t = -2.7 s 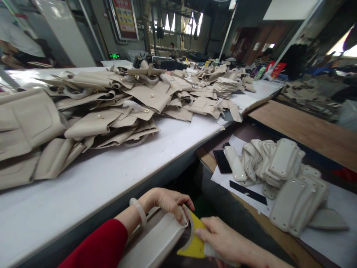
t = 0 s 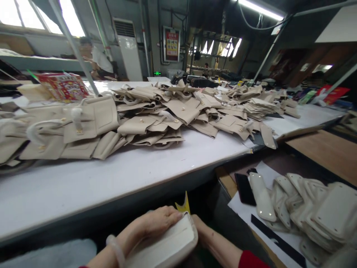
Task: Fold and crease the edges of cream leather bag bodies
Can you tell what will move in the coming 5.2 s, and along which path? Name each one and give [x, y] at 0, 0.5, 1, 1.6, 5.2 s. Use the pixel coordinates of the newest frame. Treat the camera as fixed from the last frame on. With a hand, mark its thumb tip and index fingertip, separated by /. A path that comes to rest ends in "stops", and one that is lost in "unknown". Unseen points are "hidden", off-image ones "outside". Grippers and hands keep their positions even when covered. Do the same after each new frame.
cream leather bag body: [165, 246] [164, 247] [167, 242] [165, 249] outside
yellow notched scraper tool: [203, 223] [196, 212] [197, 211] [199, 217] [98, 253]
left hand: [183, 214]/[180, 228] [183, 217]/[183, 206] [181, 217]/[186, 210] [183, 216]/[183, 220] outside/[82, 263]

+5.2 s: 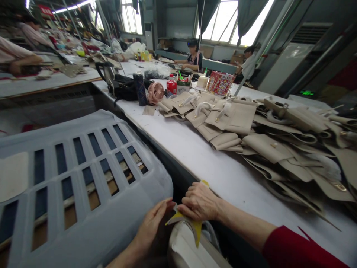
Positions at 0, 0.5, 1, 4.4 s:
cream leather bag body: [192, 252] [201, 264] outside outside
yellow notched scraper tool: [192, 217] [208, 192] [206, 253] outside
right hand: [179, 208]/[190, 208] [182, 214]/[194, 212] [196, 227]/[205, 241] [176, 255]/[155, 258]

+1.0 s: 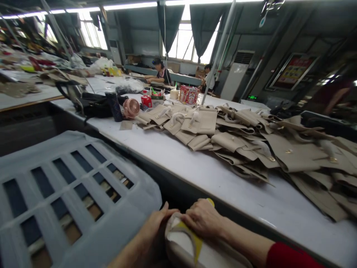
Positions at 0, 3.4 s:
cream leather bag body: [201, 252] [208, 255]
yellow notched scraper tool: [194, 234] [171, 262]
left hand: [170, 206]/[181, 218] [166, 251]/[170, 238]
right hand: [183, 216]/[193, 226] [169, 242]/[152, 257]

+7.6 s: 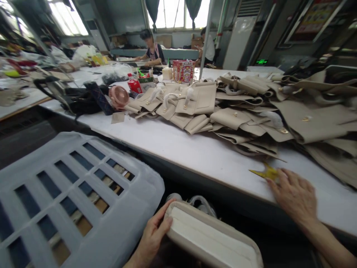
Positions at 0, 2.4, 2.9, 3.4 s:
cream leather bag body: [212, 240] [191, 223] [201, 211] [200, 214]
cream studded base panel: hidden outside outside [210, 250]

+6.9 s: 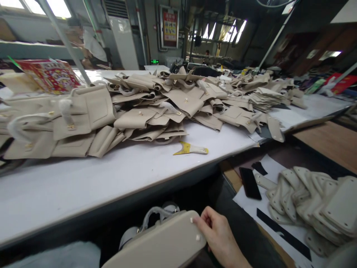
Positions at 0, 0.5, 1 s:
cream leather bag body: [156, 249] [162, 242] outside
cream studded base panel: [156, 244] [164, 238] [153, 266]
right hand: [196, 216]/[203, 228] [197, 216]/[203, 224] [194, 239]/[190, 230]

